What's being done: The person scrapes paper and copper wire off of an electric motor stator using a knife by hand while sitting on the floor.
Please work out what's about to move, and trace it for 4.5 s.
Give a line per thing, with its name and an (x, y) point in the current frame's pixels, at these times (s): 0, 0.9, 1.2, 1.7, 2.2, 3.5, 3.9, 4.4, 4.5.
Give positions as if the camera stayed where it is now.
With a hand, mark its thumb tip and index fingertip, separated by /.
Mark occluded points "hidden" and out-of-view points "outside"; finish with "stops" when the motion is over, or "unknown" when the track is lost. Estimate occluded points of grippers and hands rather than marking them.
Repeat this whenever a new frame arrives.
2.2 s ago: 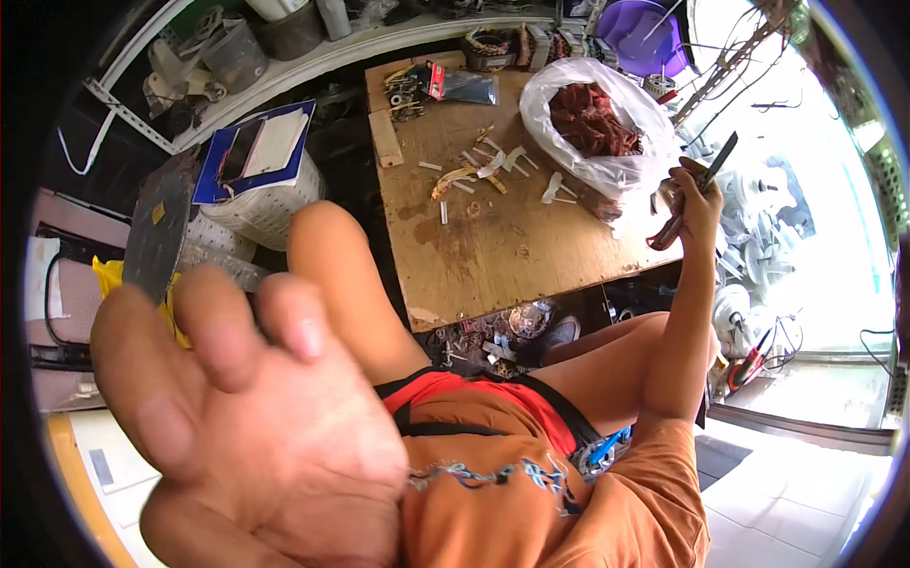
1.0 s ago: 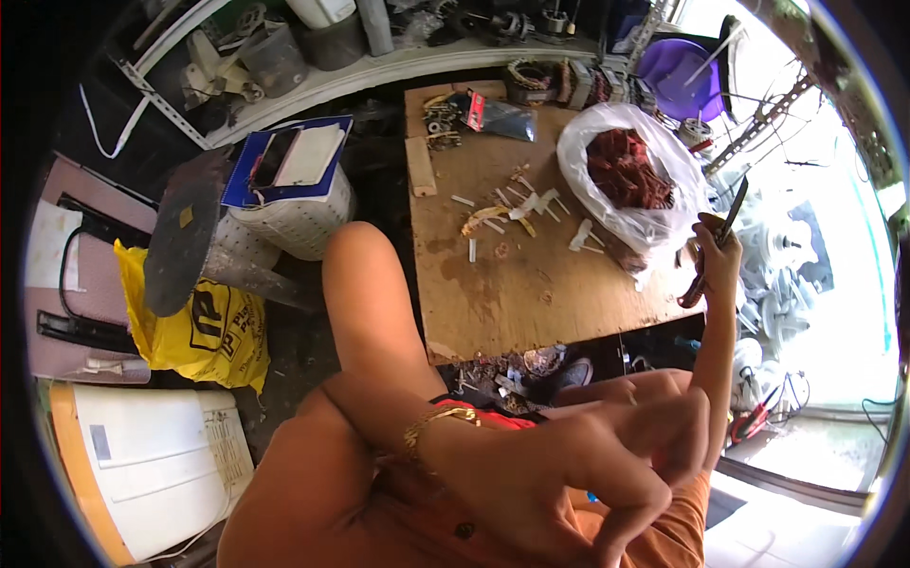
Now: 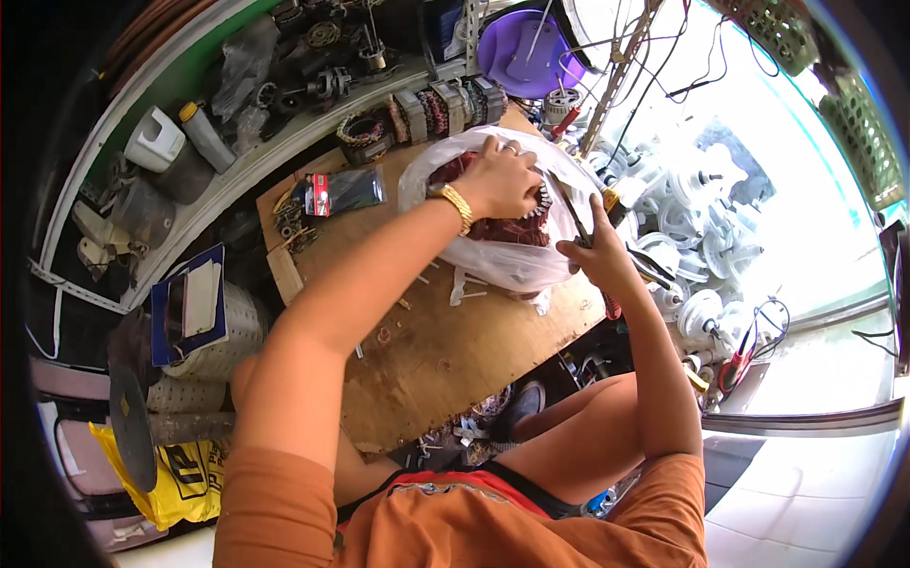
knife with red handle: (587, 241) (613, 212) (606, 194) (592, 160) (596, 180) (682, 312) (688, 332) (658, 338) (649, 332)
ring-shaped copper stator winding: (523, 199) (496, 157) (485, 145) (541, 129) (529, 162) (591, 304) (597, 330) (558, 344) (547, 339)
white plastic bag of copper wire: (498, 213) (514, 211) (500, 221) (484, 207) (488, 221) (485, 200) stops
white insulation paper scraps: (434, 281) (434, 281) (434, 281) (434, 281) (434, 281) (433, 312) (466, 333) (396, 432) (406, 427)
left hand: (525, 205)/(522, 192) (454, 130)/(476, 130) (440, 123)/(464, 121) (481, 158)/(479, 145) (450, 161)/(465, 169) (427, 303)/(419, 269) (472, 332)/(473, 304) (387, 417)/(369, 380) (403, 421)/(380, 383)
right hand: (559, 247)/(594, 202) (588, 184)/(593, 187) (519, 165)/(556, 150) (564, 133)/(561, 134) (564, 165)/(559, 157) (635, 303)/(635, 274) (642, 320)/(642, 288) (605, 334)/(607, 294) (589, 327)/(592, 286)

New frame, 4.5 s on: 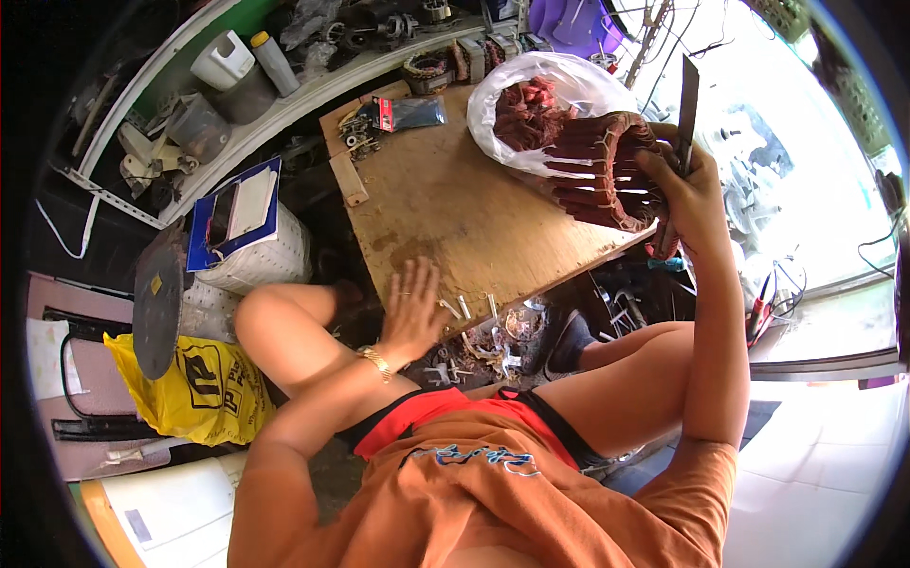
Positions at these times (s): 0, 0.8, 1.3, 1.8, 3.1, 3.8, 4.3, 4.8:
knife with red handle: (681, 163) (615, 147) (544, 163) (521, 142) (477, 150) (467, 150) (472, 144) (477, 151)
ring-shaped copper stator winding: (604, 170) (552, 166) (494, 196) (475, 178) (434, 136) (425, 142) (439, 146) (433, 140)
left hand: (451, 306)/(433, 267) (417, 237)/(400, 214) (439, 211)/(451, 211) (418, 144)/(474, 156) (453, 156)/(452, 144) (450, 164)/(448, 150) (454, 155)/(453, 144) (443, 153)/(444, 140)
right hand: (637, 152)/(635, 133) (576, 148)/(577, 132) (517, 179)/(519, 158) (484, 148)/(478, 136) (468, 161)/(467, 129) (456, 161)/(466, 140) (468, 146)/(471, 149) (468, 163)/(464, 127)

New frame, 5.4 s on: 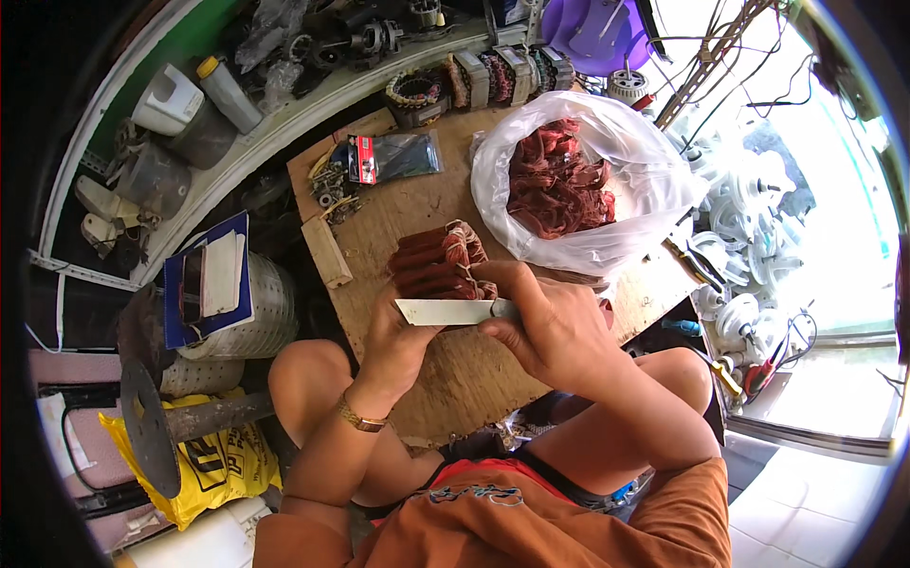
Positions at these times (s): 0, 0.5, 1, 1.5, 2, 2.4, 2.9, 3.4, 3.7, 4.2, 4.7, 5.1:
knife with red handle: (498, 310) (486, 283) (498, 311) (497, 310) (479, 300) (493, 276) (503, 311) (500, 317) (493, 311) (530, 285) (512, 286) (502, 317)
ring-shaped copper stator winding: (438, 267) (442, 271) (447, 282) (445, 279) (433, 275) (447, 280) (450, 286) (449, 288) (443, 283) (458, 292) (457, 293) (447, 288)
left hand: (451, 308)/(454, 274) (446, 290)/(451, 249) (438, 286)/(450, 257) (440, 297)/(450, 268) (439, 301)/(436, 254) (437, 283)/(449, 251) (443, 275)/(457, 248) (446, 283)/(461, 254) (443, 295)/(454, 267) (440, 286)/(462, 256) (427, 272)/(456, 257) (430, 269)/(458, 251)
right hand: (483, 332)/(488, 275) (487, 290)/(471, 269) (487, 333)/(489, 263) (482, 333)/(483, 267) (469, 318)/(471, 279) (488, 286)/(481, 281) (494, 331)/(493, 267) (488, 336)/(495, 276) (474, 333)/(484, 278) (489, 306)/(497, 289) (495, 302)/(505, 273) (484, 336)/(495, 291)

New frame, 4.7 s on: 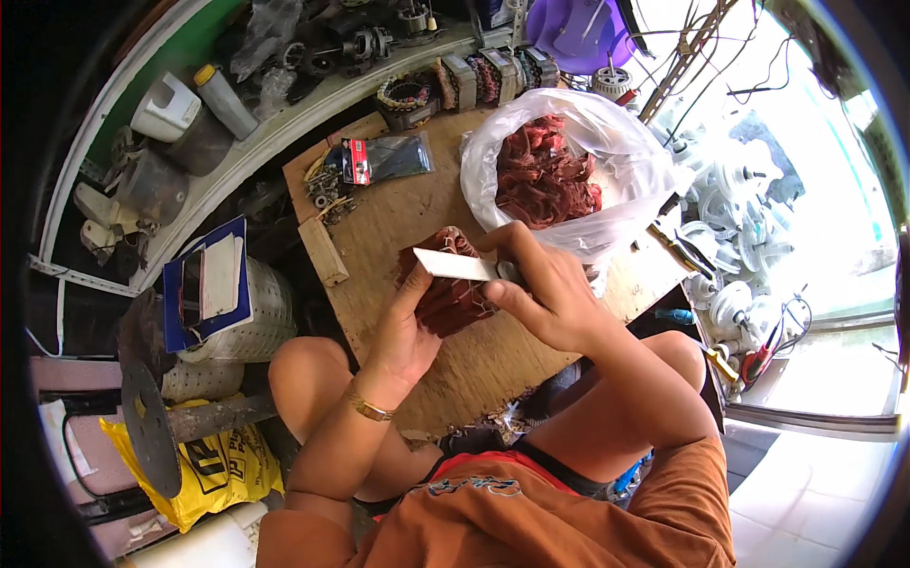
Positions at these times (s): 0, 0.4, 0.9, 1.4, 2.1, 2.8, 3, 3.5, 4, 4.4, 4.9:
knife with red handle: (500, 271) (492, 301) (474, 294) (506, 275) (519, 243) (536, 262) (529, 266) (491, 281) (492, 282) (481, 280) (474, 281)
ring-shaped copper stator winding: (449, 281) (439, 276) (422, 272) (448, 282) (440, 268) (470, 269) (466, 268) (432, 251) (427, 250) (420, 251) (417, 260)
left hand: (419, 261)/(448, 248) (422, 257)/(449, 242) (409, 272)/(425, 254) (415, 258)/(449, 248) (409, 264)/(435, 238) (430, 286)/(467, 250) (416, 266)/(459, 241) (444, 282)/(446, 252) (437, 288)/(437, 256) (442, 291)/(434, 257) (448, 296)/(430, 259)
right hand: (485, 286)/(494, 259) (475, 319)/(485, 276) (460, 312)/(475, 279) (469, 303)/(485, 279) (516, 247)/(510, 223) (493, 277)/(505, 255) (494, 281)/(506, 263) (482, 299)/(482, 235) (481, 302)/(478, 250) (468, 298)/(475, 253) (456, 298)/(474, 264)

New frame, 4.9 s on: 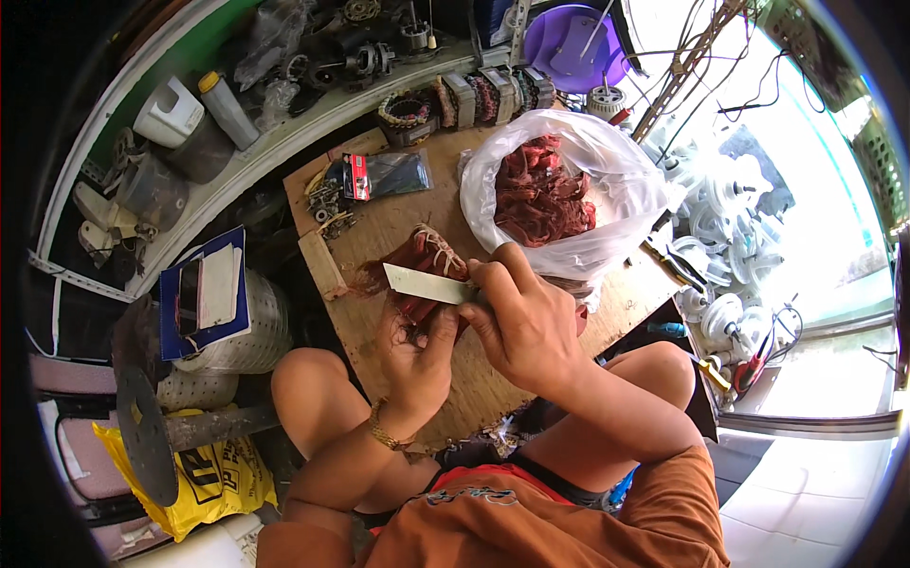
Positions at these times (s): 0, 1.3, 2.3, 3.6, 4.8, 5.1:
knife with red handle: (476, 295) (490, 295) (477, 299) (501, 292) (480, 302) (478, 287)
ring-shaped copper stator winding: (421, 275) (429, 276) (426, 278) (443, 287) (431, 286) (436, 291)
left hand: (450, 310)/(434, 274) (445, 300)/(437, 266) (438, 303)/(433, 264) (461, 302)/(458, 266) (457, 309)/(439, 271) (452, 300)/(438, 263)
right hand: (460, 311)/(476, 279) (483, 313)/(484, 269) (466, 317)/(484, 286) (498, 302)/(504, 262) (473, 319)/(490, 298) (473, 303)/(485, 287)

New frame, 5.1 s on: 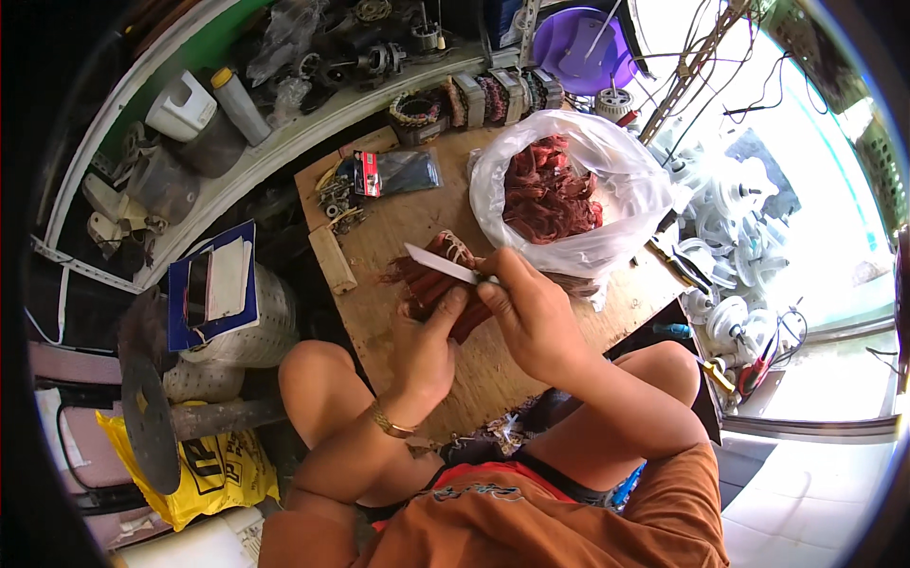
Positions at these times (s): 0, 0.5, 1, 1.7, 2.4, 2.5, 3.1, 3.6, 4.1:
knife with red handle: (483, 280) (512, 287) (531, 267) (496, 297) (486, 291) (491, 285) (537, 279) (563, 257) (490, 284)
ring-shaped copper stator winding: (442, 284) (460, 293) (472, 300) (450, 282) (453, 286) (468, 293) (464, 286) (452, 279) (441, 278)
left hand: (458, 292)/(445, 257) (459, 290)/(460, 260) (463, 291)/(471, 268) (449, 291)/(451, 257) (449, 293)/(452, 259) (454, 289)/(465, 261) (458, 292)/(464, 263) (428, 275)/(445, 257) (440, 285)/(437, 256)
right hand: (478, 295)/(491, 280) (499, 272)/(496, 280) (493, 275)/(499, 285) (489, 314)/(491, 267) (480, 303)/(492, 280) (485, 297)/(491, 278) (495, 298)/(503, 285) (525, 269)/(522, 259) (486, 299)/(486, 259)

